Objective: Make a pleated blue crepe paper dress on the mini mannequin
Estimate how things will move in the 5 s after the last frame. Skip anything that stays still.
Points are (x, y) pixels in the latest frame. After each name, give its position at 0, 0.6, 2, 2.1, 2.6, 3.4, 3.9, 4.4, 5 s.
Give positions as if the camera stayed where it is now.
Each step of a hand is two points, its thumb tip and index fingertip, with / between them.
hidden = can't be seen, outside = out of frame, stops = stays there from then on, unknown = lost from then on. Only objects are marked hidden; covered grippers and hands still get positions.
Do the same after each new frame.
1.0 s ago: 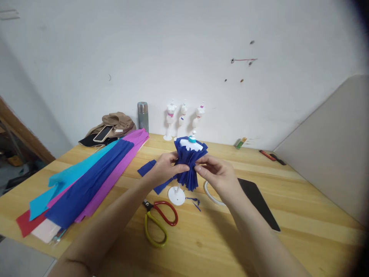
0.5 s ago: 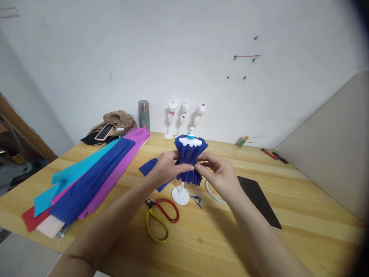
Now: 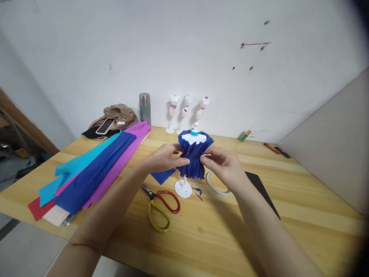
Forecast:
mini mannequin with pleated blue dress: (192, 156) (194, 156) (187, 140) (188, 140) (190, 143) (194, 144) stops
left hand: (189, 161)/(193, 156) (193, 157)/(197, 156) (188, 135)/(189, 139) (189, 134)/(190, 138) (191, 143)/(193, 138) (187, 163)/(183, 164) (187, 162)/(183, 159) (191, 161)/(184, 161) (191, 159)/(185, 162)
right hand: (199, 157)/(196, 155) (203, 156)/(200, 156) (203, 152)/(199, 149) (204, 152)/(200, 149) (196, 149)/(196, 137) (190, 143)/(190, 140) stops

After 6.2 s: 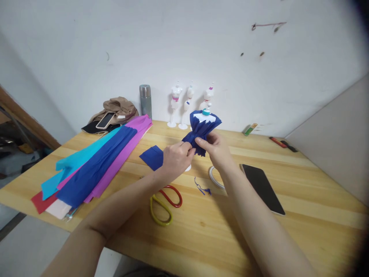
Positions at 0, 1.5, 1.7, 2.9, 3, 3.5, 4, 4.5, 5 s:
left hand: (194, 149)/(190, 155) (184, 145)/(182, 151) (190, 141)/(184, 144) (191, 137)/(186, 139) (192, 137)/(186, 137) (193, 138)/(191, 134) stops

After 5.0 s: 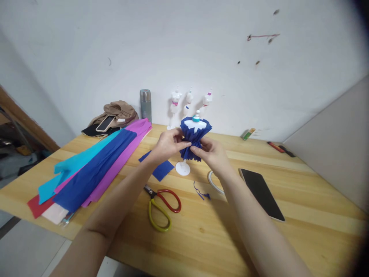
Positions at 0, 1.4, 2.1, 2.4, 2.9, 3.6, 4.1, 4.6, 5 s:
mini mannequin with pleated blue dress: (192, 142) (191, 141) (190, 145) (190, 144) (190, 145) (178, 155) (186, 156) stops
left hand: (191, 144)/(187, 139) (190, 142)/(191, 136) (192, 145)/(190, 140) (192, 146)/(190, 140) (192, 147)/(189, 140) (175, 150)/(183, 143) (182, 157)/(190, 141) (183, 158)/(187, 142) (182, 155)/(187, 140)
right hand: (189, 147)/(187, 141) (192, 144)/(191, 138) (195, 142)/(190, 142) (196, 142)/(190, 143) (198, 142)/(193, 142) (191, 149)/(188, 149) (194, 151)/(196, 160) (197, 153)/(200, 161) (195, 152)/(196, 158)

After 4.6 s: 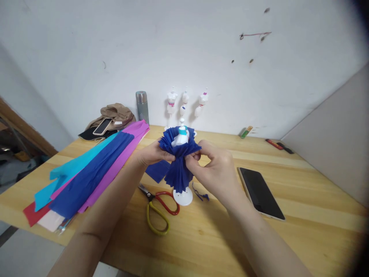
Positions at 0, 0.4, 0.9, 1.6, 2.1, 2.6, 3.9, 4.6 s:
mini mannequin with pleated blue dress: (180, 159) (181, 158) (183, 157) (188, 151) (189, 151) (191, 149) stops
left hand: (177, 160)/(183, 143) (177, 157)/(182, 142) (181, 156)/(184, 148) (191, 151)/(191, 143) (194, 151)/(189, 141) (197, 151)/(190, 139) (191, 147)/(188, 143) (190, 148)/(189, 145)
right hand: (192, 154)/(194, 163) (190, 153)/(191, 159) (191, 152)/(194, 160) (193, 145)/(194, 150) (194, 144)/(193, 148) (194, 146)/(193, 147) (191, 145)/(191, 142) (190, 147)/(191, 143)

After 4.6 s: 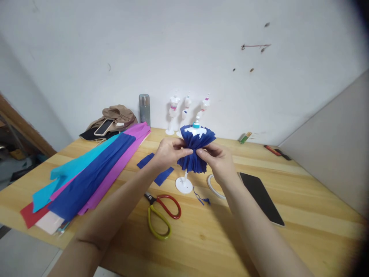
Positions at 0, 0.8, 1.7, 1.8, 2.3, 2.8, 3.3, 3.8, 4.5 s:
left hand: (193, 152)/(193, 149) (194, 152)/(192, 146) (193, 153)/(193, 146) (192, 153)/(193, 147) (192, 152)/(193, 145) (189, 150)/(192, 145) (188, 148)/(192, 144) (190, 153)/(194, 147) (177, 149)/(181, 140)
right hand: (194, 150)/(195, 147) (194, 149)/(193, 145) (193, 150)/(192, 145) (193, 151)/(192, 144) (193, 150)/(192, 142) (191, 151)/(190, 143) (193, 150)/(192, 144) (193, 150)/(191, 144) (206, 144)/(204, 141)

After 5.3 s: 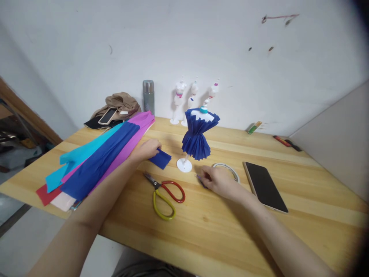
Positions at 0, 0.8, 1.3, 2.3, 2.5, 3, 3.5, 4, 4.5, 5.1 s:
small blue crepe paper piece: (160, 158) (154, 144) (152, 145) (151, 146) (152, 146) (153, 143) stops
left hand: (157, 151)/(159, 153) (150, 140)/(150, 141) (148, 139)/(148, 142) (146, 141)/(148, 142) (148, 138)/(151, 138) (184, 134)/(189, 125) (193, 134)/(197, 121) (199, 141)/(200, 134) (199, 139)/(199, 131) (195, 134)/(196, 130)
right hand: (204, 179)/(206, 182) (203, 176)/(203, 179) (198, 174)/(200, 180) (188, 164)/(193, 164) (185, 161)/(188, 160) (184, 160)/(187, 160) (183, 159)/(186, 164) (183, 158)/(186, 164) (183, 159)/(186, 163) (199, 158)/(194, 154)

